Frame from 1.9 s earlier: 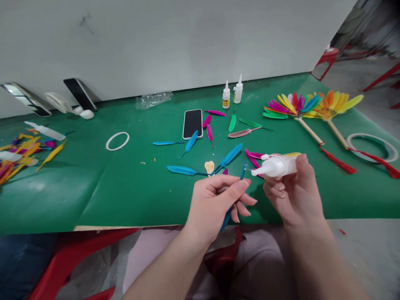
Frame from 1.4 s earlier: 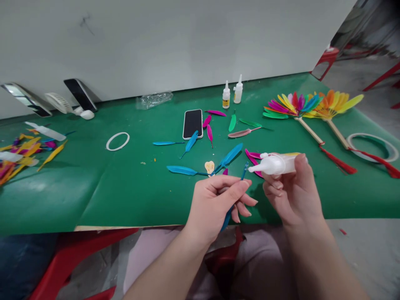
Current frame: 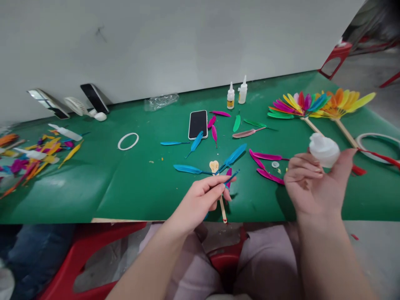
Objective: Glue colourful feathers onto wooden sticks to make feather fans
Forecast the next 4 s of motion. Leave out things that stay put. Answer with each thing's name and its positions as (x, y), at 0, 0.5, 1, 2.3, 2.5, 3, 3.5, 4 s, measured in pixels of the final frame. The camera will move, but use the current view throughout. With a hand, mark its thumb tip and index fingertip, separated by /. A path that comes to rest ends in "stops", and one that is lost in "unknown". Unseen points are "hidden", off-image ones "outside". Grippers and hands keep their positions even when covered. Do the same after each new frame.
white glue bottle with yellow label: (325, 151) (279, 166) (307, 154) (297, 154) (291, 155) (283, 156) stops
blue feather: (224, 185) (223, 182) (206, 178) (181, 159) (193, 168) (192, 167) (194, 168) (198, 168)
left hand: (231, 184)/(235, 179) (226, 183)/(230, 176) (210, 178)/(213, 178) (184, 157)/(187, 155) (191, 165)/(195, 164) (194, 170)/(200, 169) (192, 170)/(201, 168) (179, 168)/(192, 163)
right hand: (357, 145)/(324, 157) (302, 161)/(274, 158) (338, 148)/(304, 154) (320, 150)/(302, 169) (314, 150)/(294, 164) (303, 150)/(280, 153) stops

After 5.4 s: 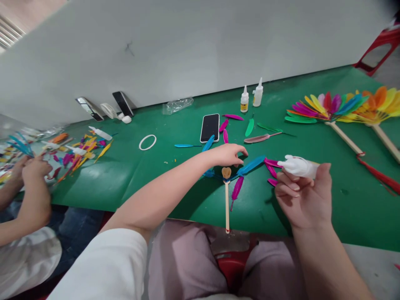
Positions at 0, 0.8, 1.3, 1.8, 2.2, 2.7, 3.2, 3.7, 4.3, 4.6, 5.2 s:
white glue bottle with yellow label: (301, 167) (306, 167) (306, 167) (305, 168) (305, 168) (305, 168) (306, 168) (299, 168) (292, 169) (286, 173) (280, 173)
blue feather: (251, 164) (251, 164) (246, 162) (237, 152) (251, 166) (252, 164) (249, 162) (213, 155) (210, 156) (199, 172) (201, 174)
left hand: (242, 162)/(248, 157) (255, 157)/(256, 156) (252, 157)/(263, 150) (240, 144)/(246, 135) (248, 168)/(253, 147) (251, 176)/(248, 164) (245, 170)/(244, 168) (223, 163)/(219, 165) (223, 161)/(220, 161) (216, 168)/(212, 172) (218, 170)/(215, 178)
right hand: (331, 164)/(298, 169) (342, 164)/(303, 166) (342, 165)/(301, 162) (340, 165)/(300, 162) (340, 165)/(301, 164) (339, 164)/(300, 162) (340, 165)/(301, 163) (331, 166)/(295, 162) (319, 165)/(286, 163) (310, 172)/(284, 165) (294, 172)/(276, 166)

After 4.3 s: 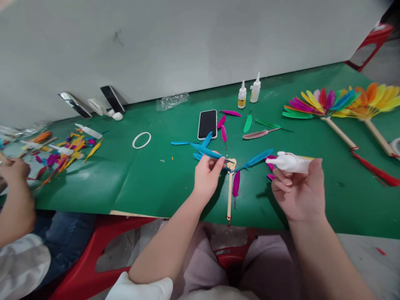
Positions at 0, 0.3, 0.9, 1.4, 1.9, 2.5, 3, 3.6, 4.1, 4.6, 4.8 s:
white glue bottle with yellow label: (294, 163) (289, 168) (283, 168) (286, 170) (254, 187) (250, 185) (248, 186) (248, 184) (251, 184) (248, 183) (244, 187)
blue feather: (209, 152) (199, 169) (201, 172) (198, 171) (191, 176) (189, 177) (189, 177) stops
left hand: (223, 158)/(220, 158) (218, 164)/(213, 170) (220, 167)/(217, 175) (215, 165)/(211, 173) (209, 166)/(205, 174) (208, 166)/(205, 175) (210, 167)/(205, 175) stops
right hand: (322, 159)/(288, 158) (314, 166)/(286, 160) (298, 166)/(279, 161) (285, 175)/(291, 164) (244, 192)/(261, 183) (241, 188)/(258, 180) (239, 189)/(257, 181) (244, 189)/(258, 180) (240, 189)/(253, 173) (238, 189)/(251, 175) (238, 191)/(249, 177)

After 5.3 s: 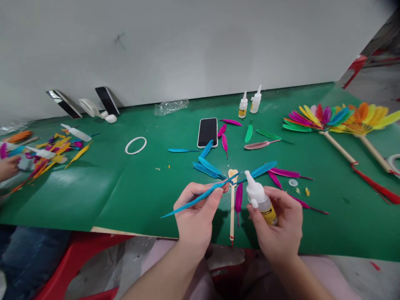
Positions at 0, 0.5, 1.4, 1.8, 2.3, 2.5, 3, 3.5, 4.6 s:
blue feather: (195, 201) (196, 203) (198, 221) (198, 208) (195, 192) stops
left hand: (219, 189)/(215, 194) (220, 189)/(216, 194) (225, 199)/(225, 197) (222, 193)/(218, 197) (217, 183)/(210, 192) (218, 184)/(212, 193) stops

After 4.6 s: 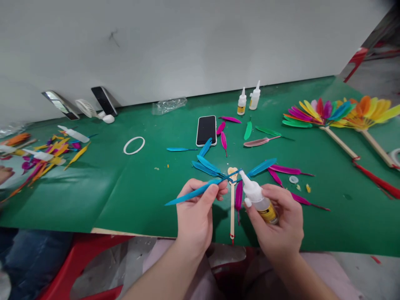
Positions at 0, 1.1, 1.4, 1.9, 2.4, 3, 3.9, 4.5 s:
white glue bottle with yellow label: (259, 200) (262, 203) (266, 200) (267, 198) (255, 204) (251, 205) (254, 201) (259, 198)
blue feather: (195, 193) (197, 226) (194, 223) (195, 197) (194, 195) (196, 194) (195, 189) (194, 190)
left hand: (218, 183)/(211, 192) (227, 198)/(224, 200) (224, 200)/(221, 201) (219, 187)/(211, 195) (216, 185)/(210, 193) (217, 184)/(211, 192) (211, 180)/(207, 190) (214, 182)/(209, 193)
right hand: (248, 203)/(261, 191) (250, 204)/(265, 193) (252, 203)/(270, 191) (251, 203)/(267, 191) (245, 206)/(257, 195) (244, 207)/(256, 195) (243, 207)/(257, 191) (248, 203)/(263, 187)

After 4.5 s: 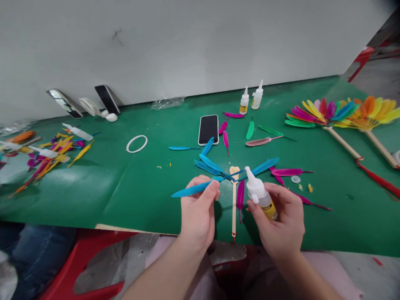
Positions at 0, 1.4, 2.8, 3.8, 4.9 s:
blue feather: (197, 188) (196, 198) (194, 191) (193, 202) (194, 187)
left hand: (217, 180)/(211, 191) (221, 188)/(215, 190) (214, 180)/(210, 194) (220, 189)/(214, 190) (213, 180)/(207, 190)

